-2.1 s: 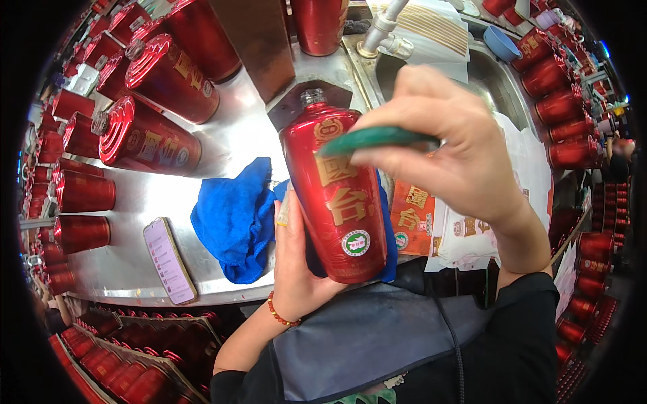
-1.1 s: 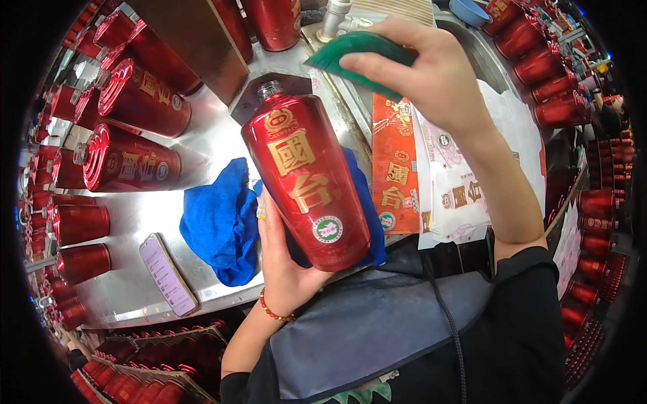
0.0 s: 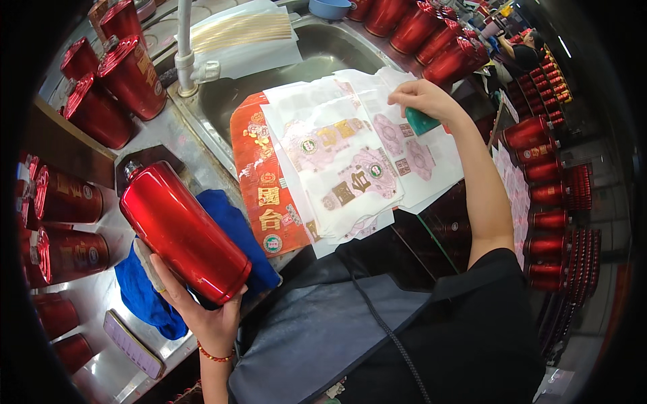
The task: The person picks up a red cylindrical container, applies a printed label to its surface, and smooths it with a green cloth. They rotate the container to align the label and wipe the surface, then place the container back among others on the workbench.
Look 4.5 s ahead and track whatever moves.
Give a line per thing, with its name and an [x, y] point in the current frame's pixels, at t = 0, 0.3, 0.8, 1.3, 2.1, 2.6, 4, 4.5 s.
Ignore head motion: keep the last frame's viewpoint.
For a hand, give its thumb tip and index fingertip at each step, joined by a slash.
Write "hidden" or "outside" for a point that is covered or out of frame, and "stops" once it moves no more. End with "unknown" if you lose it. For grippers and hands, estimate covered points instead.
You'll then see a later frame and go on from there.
green squeegee: [421, 121] [439, 136] [427, 116] [403, 82] [334, 150] [247, 244] [341, 64] [324, 75]
clear decal label with gold print: [390, 141] [390, 141] [394, 132] [384, 103] [169, 238] [176, 288] [310, 68] [242, 82]
left hand: [233, 283]/[156, 256] [232, 283]/[155, 258] [226, 281]/[154, 256] [237, 278]/[153, 256] [246, 271]/[153, 242] [256, 287]/[141, 238] [206, 284]/[145, 250] [250, 269]/[148, 244]
right hand: [392, 103]/[395, 108] [409, 132]/[412, 108] [398, 113]/[391, 82] [373, 87]/[366, 75] [275, 129]/[274, 126] [188, 234]/[189, 229] [321, 58]/[326, 59] [279, 54]/[281, 54]

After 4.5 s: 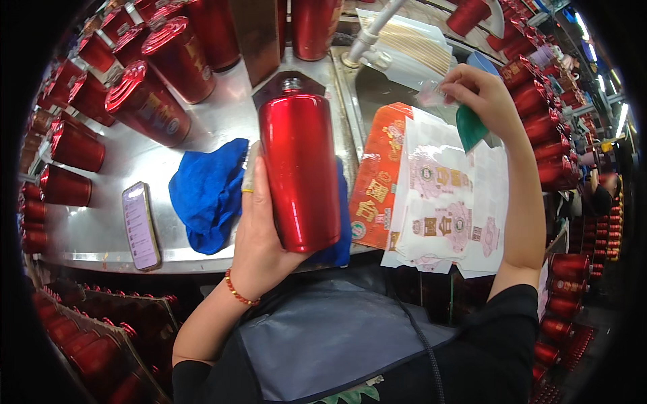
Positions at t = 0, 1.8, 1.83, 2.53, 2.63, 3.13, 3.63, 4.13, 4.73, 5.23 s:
red bottle: [299, 167] [300, 168] [299, 169] [299, 170] [300, 170] [299, 170] [299, 169] [299, 169] [298, 148] [297, 168]
green squeegee: [469, 127] [373, 233] [373, 233] [370, 236] [370, 236] [369, 235] [373, 241] [372, 240] [319, 173] [329, 159]
clear decal label with gold print: [432, 94] [306, 173] [306, 174] [304, 180] [304, 180] [303, 180] [303, 174] [302, 173] [299, 153] [303, 186]
left hand: [322, 237]/[260, 154] [286, 169]/[284, 139] [287, 167]/[285, 137] [298, 141]/[291, 125] [294, 141]/[288, 124] [292, 142]/[290, 124] [286, 185]/[282, 145] [282, 183]/[279, 145] [313, 224]/[270, 154] [313, 222]/[272, 154]
right hand: [447, 88]/[446, 89] [327, 188]/[325, 147] [326, 190]/[325, 147] [324, 194]/[322, 149] [324, 194]/[322, 149] [322, 195]/[322, 148] [326, 200]/[328, 152] [324, 199]/[325, 151] [325, 177]/[313, 146] [339, 149]/[332, 130]

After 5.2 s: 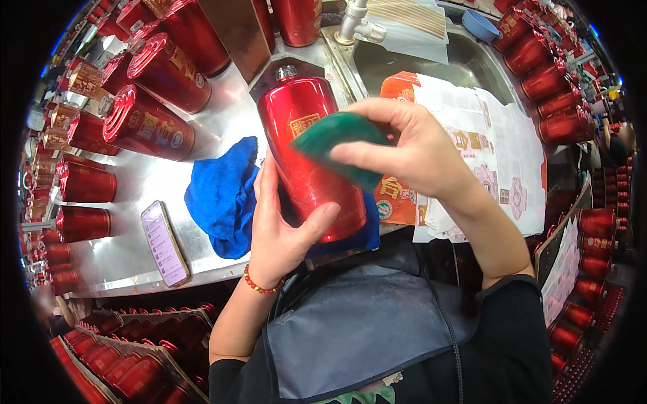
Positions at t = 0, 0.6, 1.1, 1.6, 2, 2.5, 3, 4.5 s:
green squeegee: [341, 141] [385, 138] [394, 194] [347, 223] [333, 265] [397, 183] [396, 155] [436, 104]
crumpled blue cloth: [222, 199] [222, 199] [222, 199] [222, 199] [222, 199] [222, 199] [222, 199] [297, 145]
clear decal label with gold print: [318, 174] [319, 164] [326, 164] [329, 163] [327, 161] [322, 163] [312, 165] hidden
left hand: [336, 209]/[281, 147] [340, 257]/[275, 145] [339, 219]/[269, 144] [343, 214]/[274, 145] [342, 218]/[273, 146] [338, 225]/[269, 148] [331, 228]/[276, 151] [303, 186]/[291, 134]
right hand: [349, 129]/[338, 111] [386, 147]/[380, 122] [396, 211]/[373, 190] [368, 236]/[325, 223] [366, 237]/[325, 228] [387, 190]/[387, 170] [378, 185]/[374, 160] [424, 115]/[426, 92]

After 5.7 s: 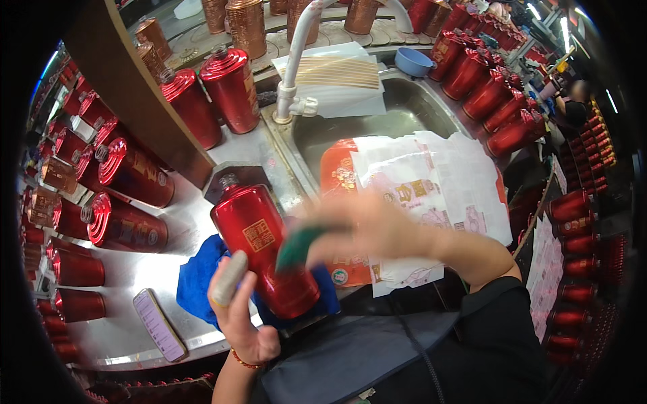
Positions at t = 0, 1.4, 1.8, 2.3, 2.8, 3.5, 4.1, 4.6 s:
green squeegee: [300, 245] [401, 100] [418, 323] [454, 287] [368, 327] [377, 309] [379, 306] [388, 307]
thin gold decal strip: hidden hidden hidden [359, 297] [329, 308] [314, 298] [315, 296] [320, 294]
left hand: [282, 326]/[247, 272] [313, 310]/[229, 252] [374, 356]/[339, 260] [302, 330]/[305, 325] [322, 321]/[316, 311] [292, 309]/[287, 310] [290, 308]/[283, 311] [276, 306]/[239, 277]
right hand: [321, 234]/[306, 211] [397, 73]/[401, 77] [378, 292]/[369, 289] [422, 256]/[415, 256] [334, 320]/[323, 302] [335, 285]/[342, 283] [339, 282]/[345, 280] [350, 282]/[356, 281]

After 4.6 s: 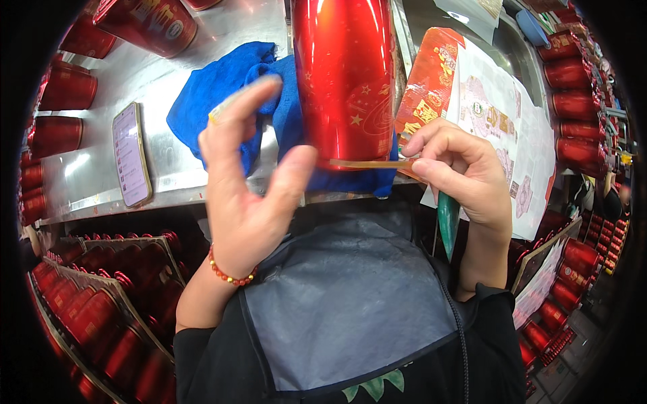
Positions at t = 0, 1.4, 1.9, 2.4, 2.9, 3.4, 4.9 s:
green squeegee: [448, 220] [454, 219] [452, 215] [437, 207] [437, 204] [437, 208] [441, 212]
thin gold decal strip: [370, 165] [379, 161] [376, 163] [366, 163] [390, 157] [360, 165] [360, 165]
left hand: [307, 155]/[275, 92] [339, 165]/[294, 82] [334, 164]/[293, 83] [330, 163]/[288, 86] [346, 202]/[368, 193] [348, 174]/[328, 103] [341, 158]/[324, 71]
right hand: [416, 167]/[423, 169] [425, 165]/[431, 169] [418, 163]/[426, 167] [403, 157]/[413, 161] [400, 154]/[411, 158] [399, 156]/[411, 161] [405, 162]/[412, 165]

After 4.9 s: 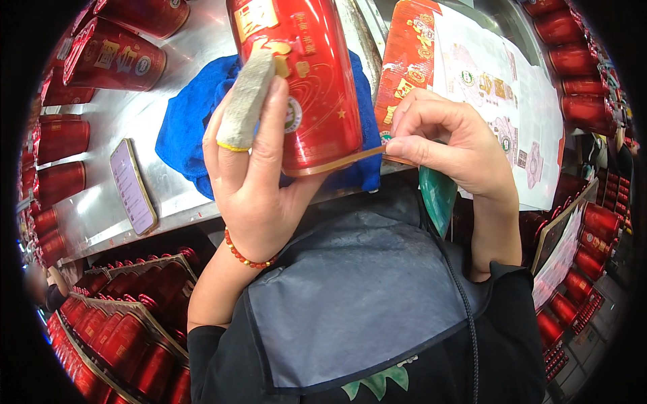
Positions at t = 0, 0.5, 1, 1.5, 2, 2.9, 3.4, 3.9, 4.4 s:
red bottle: [301, 81] [303, 78] [310, 75] [306, 83] [303, 70] [298, 80] [290, 80] stops
green squeegee: [438, 198] [417, 194] [430, 199] [421, 194] [416, 197] [406, 199] [399, 202] stops
thin gold decal strip: [342, 162] [329, 166] [343, 161] [329, 166] [333, 164] [340, 161] [333, 163] [321, 168] [325, 168]
left hand: [325, 156]/[277, 77] [315, 183]/[285, 137] [349, 154]/[313, 70] [334, 171]/[257, 88] [344, 177]/[366, 153] [321, 165]/[256, 95] [323, 160]/[255, 91] [305, 166]/[247, 96] [313, 164]/[251, 95]
right hand: [390, 150]/[400, 152] [369, 153]/[377, 152] [380, 150]/[388, 152] [375, 150]/[383, 150] [371, 151]/[381, 152] [361, 162]/[350, 100] [350, 165]/[344, 102] [348, 169]/[344, 104] [348, 170]/[341, 105]

